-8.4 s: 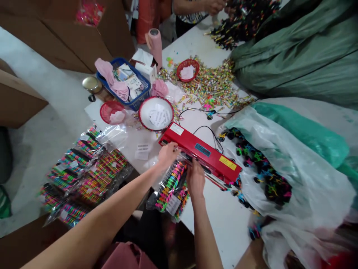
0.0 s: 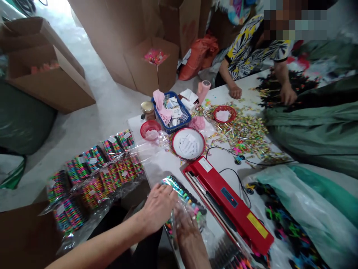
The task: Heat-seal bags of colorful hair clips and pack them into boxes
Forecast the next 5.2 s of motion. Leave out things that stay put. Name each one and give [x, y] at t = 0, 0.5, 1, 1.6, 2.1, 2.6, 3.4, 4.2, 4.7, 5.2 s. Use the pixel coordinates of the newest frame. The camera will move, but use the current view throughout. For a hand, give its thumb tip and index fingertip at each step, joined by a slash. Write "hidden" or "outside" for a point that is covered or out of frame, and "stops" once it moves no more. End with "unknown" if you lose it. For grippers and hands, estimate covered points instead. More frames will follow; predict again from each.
clear bag of colorful hair clips: [182, 205] [166, 193] [159, 185] [168, 175] [174, 178] [176, 180] [176, 181] [181, 193] [175, 209] [172, 197]
small white paper label: hidden [205, 147] [208, 141] [191, 143] [190, 145] hidden hidden [198, 180] [208, 154] [196, 143]
left hand: [172, 197]/[173, 200] [171, 204]/[171, 214] [156, 193]/[154, 206] [164, 180]/[157, 192] [164, 183]/[157, 195] [172, 188]/[165, 199] [172, 189]/[166, 200] [173, 191]/[164, 201] [163, 205]/[153, 217] [162, 207]/[156, 216]
right hand: [174, 220]/[173, 213] [214, 153]/[211, 149] [211, 142]/[210, 141] [194, 144]/[194, 143] [196, 148]/[195, 140] unknown

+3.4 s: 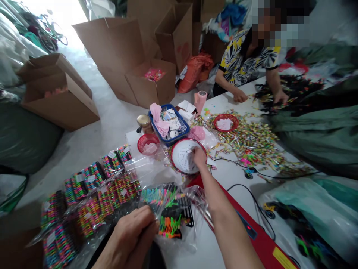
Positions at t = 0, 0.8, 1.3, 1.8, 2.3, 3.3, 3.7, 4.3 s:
clear bag of colorful hair clips: [168, 211] [175, 228] [166, 256] [162, 235] [166, 231] [174, 224] stops
small white paper label: hidden [198, 206] [209, 171] [197, 156] hidden hidden hidden hidden
left hand: [160, 225]/[153, 241] [164, 225]/[152, 241] [149, 248]/[136, 268] [145, 255]/[139, 268] unknown
right hand: [194, 153]/[193, 151] [198, 214]/[202, 208] [213, 173]/[211, 166] [204, 157]/[201, 152] [206, 156]/[203, 156] [190, 160]/[190, 154] [193, 157]/[192, 156] [190, 157]/[191, 157]

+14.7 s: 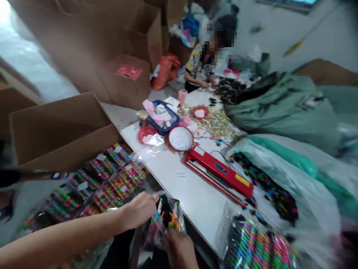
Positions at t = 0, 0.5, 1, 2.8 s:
clear bag of colorful hair clips: hidden [287, 268] [287, 268] outside
clear bag of colorful hair clips: [165, 220] [186, 214] [199, 213] [209, 200]
left hand: [149, 206]/[150, 211] [195, 183]/[195, 182] unknown
right hand: [164, 236]/[162, 241] [222, 208]/[217, 205] [231, 192]/[230, 195] outside

